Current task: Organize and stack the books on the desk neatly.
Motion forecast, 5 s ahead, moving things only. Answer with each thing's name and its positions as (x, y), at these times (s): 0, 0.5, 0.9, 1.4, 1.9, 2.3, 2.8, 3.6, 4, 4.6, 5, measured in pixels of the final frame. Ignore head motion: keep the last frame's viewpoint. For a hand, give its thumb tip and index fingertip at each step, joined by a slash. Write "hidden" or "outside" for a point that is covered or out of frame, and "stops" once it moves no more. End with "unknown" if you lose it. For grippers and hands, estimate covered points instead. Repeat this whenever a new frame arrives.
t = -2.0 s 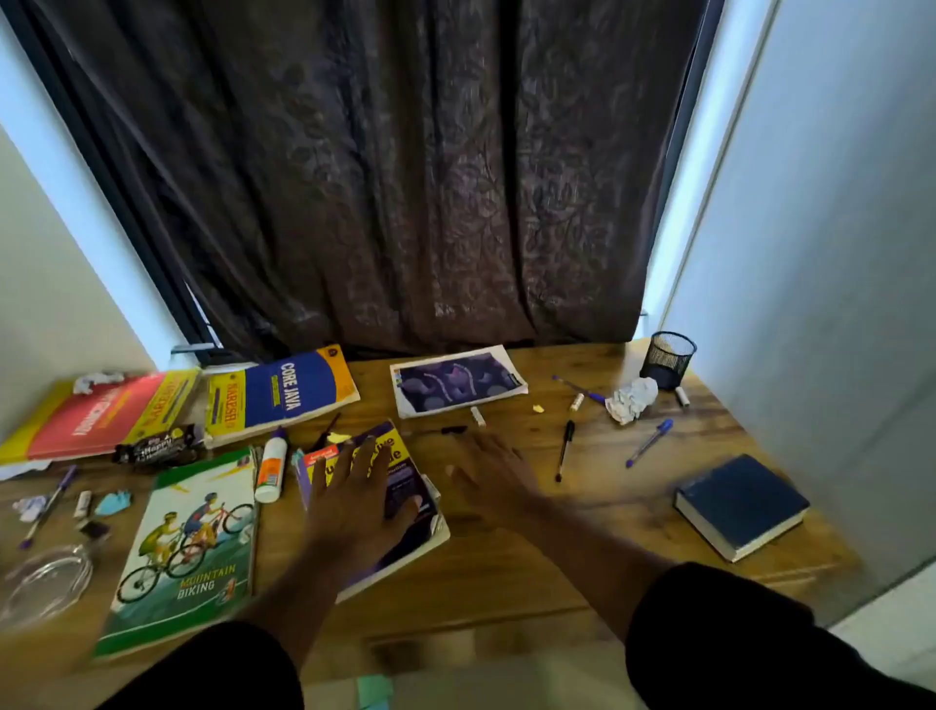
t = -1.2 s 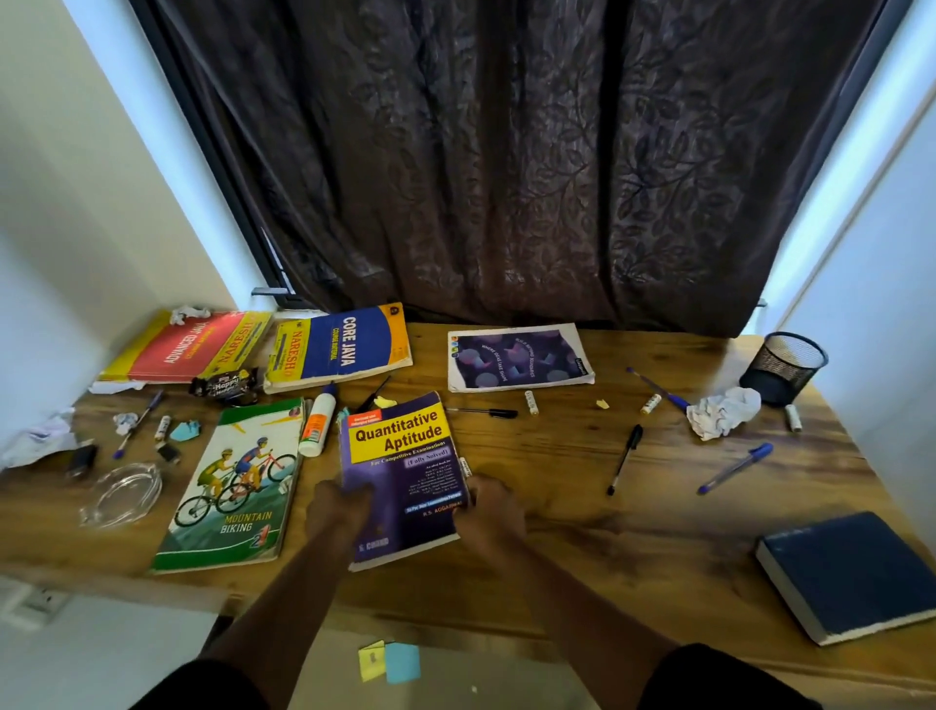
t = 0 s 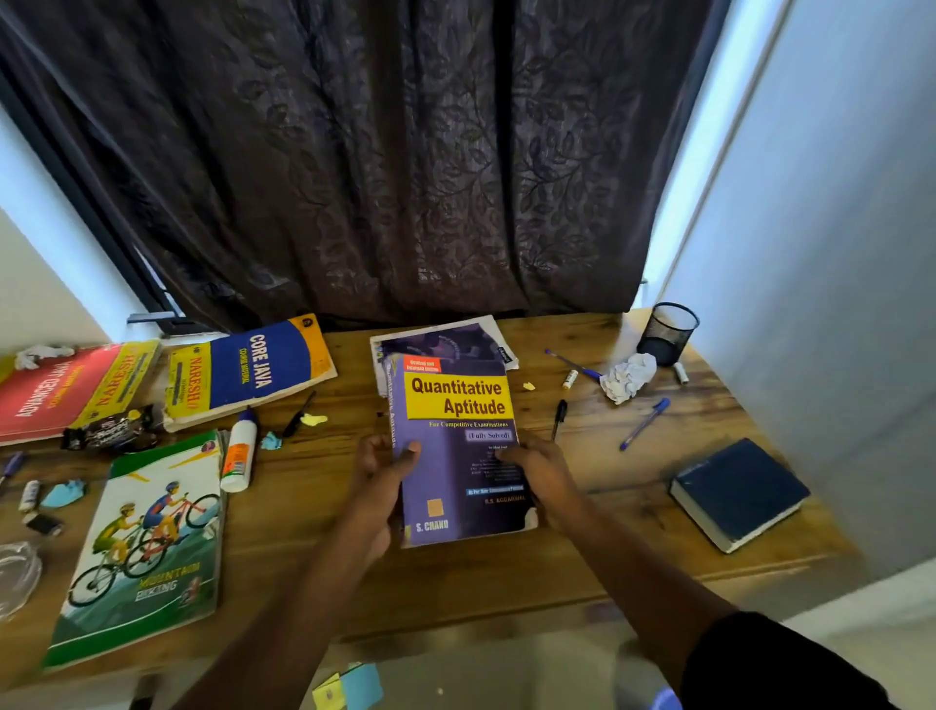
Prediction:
purple and yellow Quantitative Aptitude book: (459, 451) (520, 489) (536, 485) (532, 479) stops
purple patterned notebook with white border: (443, 348) (443, 348) (443, 348) (443, 348) (443, 348) (441, 353) (440, 352) (397, 326) (374, 395) (375, 500) (381, 506)
small white eraser: (415, 481) (415, 481) (415, 481) (415, 481) (415, 481) (415, 481) (415, 481) (415, 481) (415, 481) (244, 561) (234, 520)
left hand: (420, 446)/(402, 443) (484, 484)/(466, 488) (490, 480)/(486, 481) (408, 425)/(409, 423) (370, 371)/(373, 372) (386, 356)/(382, 361) (393, 368)/(382, 366) (351, 378)/(344, 366) (307, 533)/(289, 535) (254, 577)/(261, 537) (241, 534)/(254, 494)
right hand: (498, 454)/(497, 446) (561, 478)/(561, 480) (567, 475)/(590, 472) (472, 449)/(474, 402) (404, 411)/(401, 384) (405, 399)/(410, 387) (400, 400)/(403, 384) (396, 356)/(402, 346) (395, 424)/(395, 402) (406, 503)/(400, 482) (386, 498)/(414, 470)

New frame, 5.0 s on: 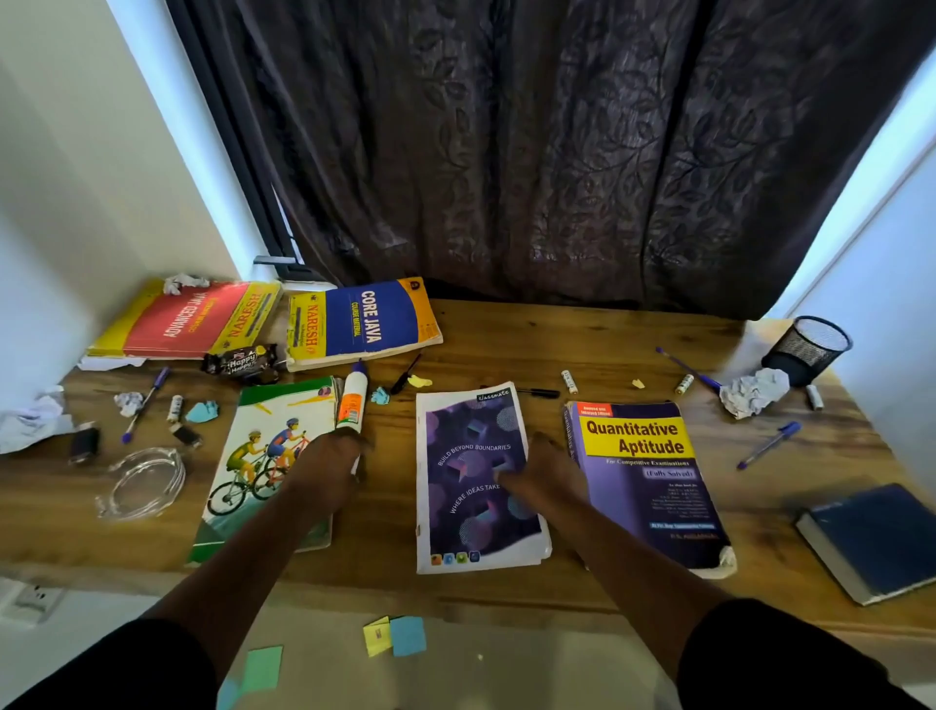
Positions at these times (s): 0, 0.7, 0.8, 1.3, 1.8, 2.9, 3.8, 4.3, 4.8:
purple patterned notebook with white border: (477, 477) (482, 480) (480, 456) (480, 456) (480, 456) (480, 456) (480, 456) hidden hidden
green Mountain Biking notebook: (268, 466) (268, 466) (268, 466) (268, 466) (295, 482) (467, 438) (488, 455) stops
left hand: (354, 479)/(366, 444) (428, 488)/(434, 447) (403, 470)/(409, 434) (202, 391)/(198, 384) (244, 413)/(232, 408) (419, 380)/(420, 374) (402, 380)/(390, 373) (237, 314)/(226, 338) (180, 316)/(179, 329)
right hand: (492, 472)/(518, 449) (456, 472)/(470, 417) (434, 458)/(445, 408) (276, 430)/(284, 395) (276, 473)/(274, 425) (492, 406)/(499, 390) (458, 414)/(466, 373) (336, 341)/(341, 313) (259, 340)/(243, 327)

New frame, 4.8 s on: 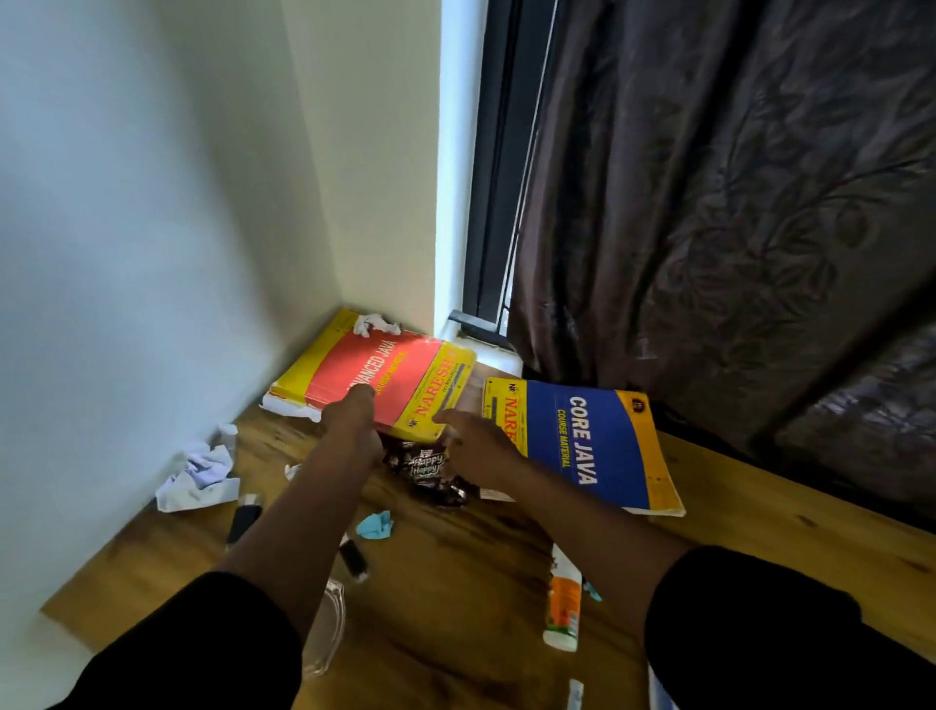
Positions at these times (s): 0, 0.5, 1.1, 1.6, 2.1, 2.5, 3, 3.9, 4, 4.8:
red and yellow Advanced Java book: (376, 375) (374, 360) (366, 308) (578, 418) (624, 517) (554, 452) (548, 440) (543, 440) (543, 432) (491, 400)
blue and yellow Core Java book: (581, 444) (581, 444) (581, 444) (581, 444) (581, 444) (581, 444) (581, 444) (641, 500) (647, 500) (663, 409)
left hand: (375, 389)/(367, 398) (364, 380)/(356, 378) (368, 298)/(358, 303) (565, 388)/(573, 382) (593, 504)/(580, 502) (522, 396)/(528, 399) (543, 375)/(545, 382) (583, 386)/(573, 370) (591, 376)/(581, 367) (591, 367)/(582, 332)
right hand: (456, 448)/(437, 419) (434, 405)/(424, 392) (512, 319)/(496, 336) (652, 462)/(582, 466) (715, 544)/(728, 522) (611, 477)/(627, 468) (556, 454)/(572, 464) (558, 449)/(559, 468) (565, 447)/(563, 468) (503, 447)/(466, 469)

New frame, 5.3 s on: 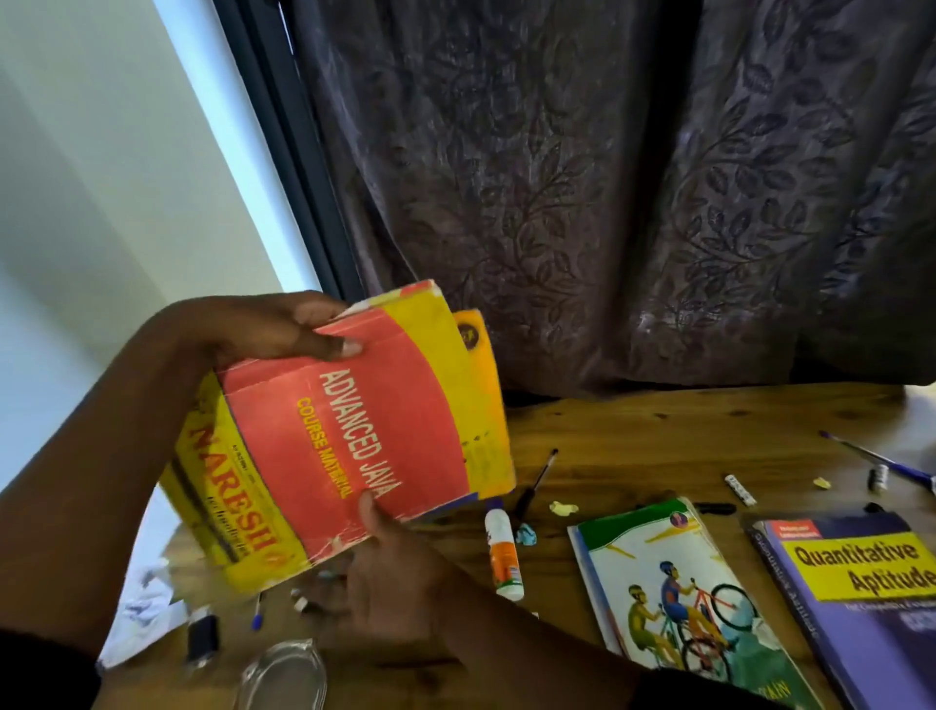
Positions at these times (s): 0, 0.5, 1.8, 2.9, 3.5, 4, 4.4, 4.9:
purple and yellow Quantitative Aptitude book: (870, 615) (870, 615) outside outside outside outside outside outside
red and yellow Advanced Java book: (333, 436) (534, 358) outside outside outside outside outside outside
blue and yellow Core Java book: (486, 403) (835, 210) hidden hidden hidden hidden hidden hidden
left hand: (359, 349)/(371, 355) (463, 306)/(470, 285) (873, 593)/(785, 506) (840, 708)/(725, 576) outside/(874, 528) outside outside/(893, 629) (868, 560)/(897, 594)
right hand: (349, 493)/(302, 536) (543, 409)/(543, 389) outside (895, 668)/(872, 563) outside outside outside outside

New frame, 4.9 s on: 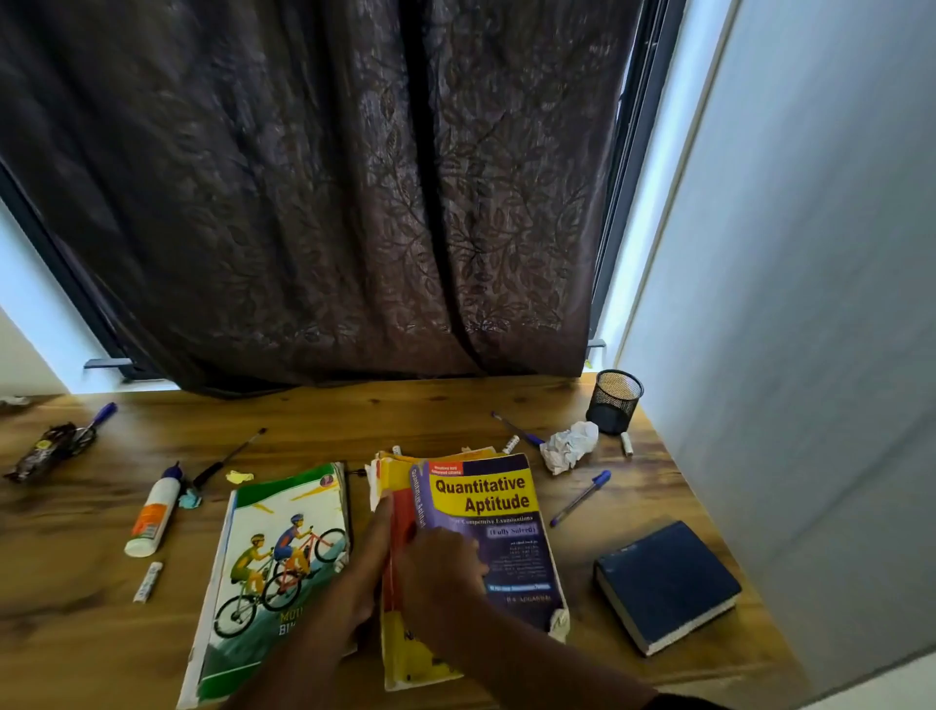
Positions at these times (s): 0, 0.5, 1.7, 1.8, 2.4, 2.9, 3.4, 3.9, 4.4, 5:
purple and yellow Quantitative Aptitude book: (487, 545) (475, 550) (458, 620) (458, 620) (458, 620) (458, 620) (458, 620) (447, 616) (450, 609) (450, 608)
red and yellow Advanced Java book: (402, 564) (402, 564) (402, 564) (402, 564) (402, 564) (402, 564) (402, 564) (389, 556) (389, 558) (377, 566)
thick dark blue book: (667, 584) (667, 584) (678, 585) (686, 581) (487, 523) (450, 538) stops
left hand: (391, 492)/(425, 520) (418, 517)/(415, 527) (669, 562)/(638, 561) (677, 557)/(654, 551) (468, 519)/(455, 509) (443, 534)/(411, 501) (439, 542)/(412, 496) (465, 679)/(402, 542) (463, 690)/(403, 558) outside/(416, 658)
right hand: (438, 576)/(445, 546) (433, 579)/(447, 566) (671, 573)/(738, 570) (676, 562)/(740, 566) (500, 506)/(509, 484) (465, 523)/(509, 486) (457, 525)/(477, 489) (452, 619)/(485, 517) (478, 673)/(494, 529) (495, 708)/(505, 651)

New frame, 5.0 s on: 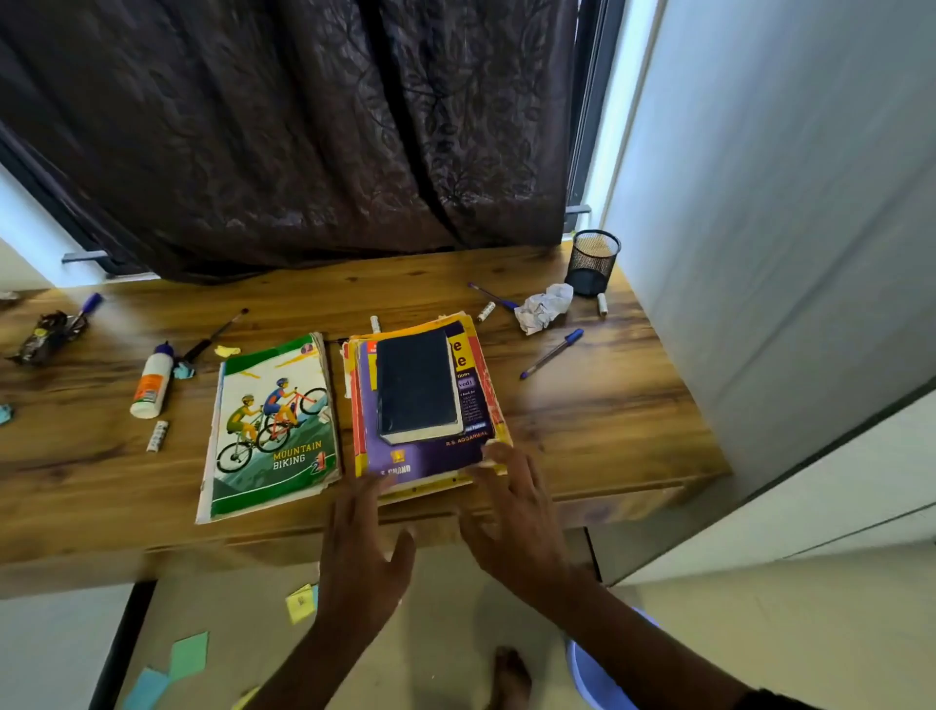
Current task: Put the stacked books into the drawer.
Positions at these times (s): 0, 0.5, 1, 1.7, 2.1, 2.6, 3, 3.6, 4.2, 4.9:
wooden desk drawer: (453, 527) (453, 527) (454, 516) (458, 530) (457, 561) (458, 567) (462, 591) (474, 648) (475, 667) (478, 693)
left hand: (413, 528)/(388, 475) (370, 583)/(389, 584) (323, 553)/(371, 542) (383, 596)/(405, 597) (454, 623)/(459, 611) (431, 648)/(424, 618) outside/(424, 682) outside outside outside
right hand: (456, 507)/(465, 466) (492, 563)/(484, 578) (543, 511)/(515, 511) (546, 553)/(509, 557) (527, 615)/(508, 630) (479, 653)/(491, 615) outside/(517, 681) outside outside outside

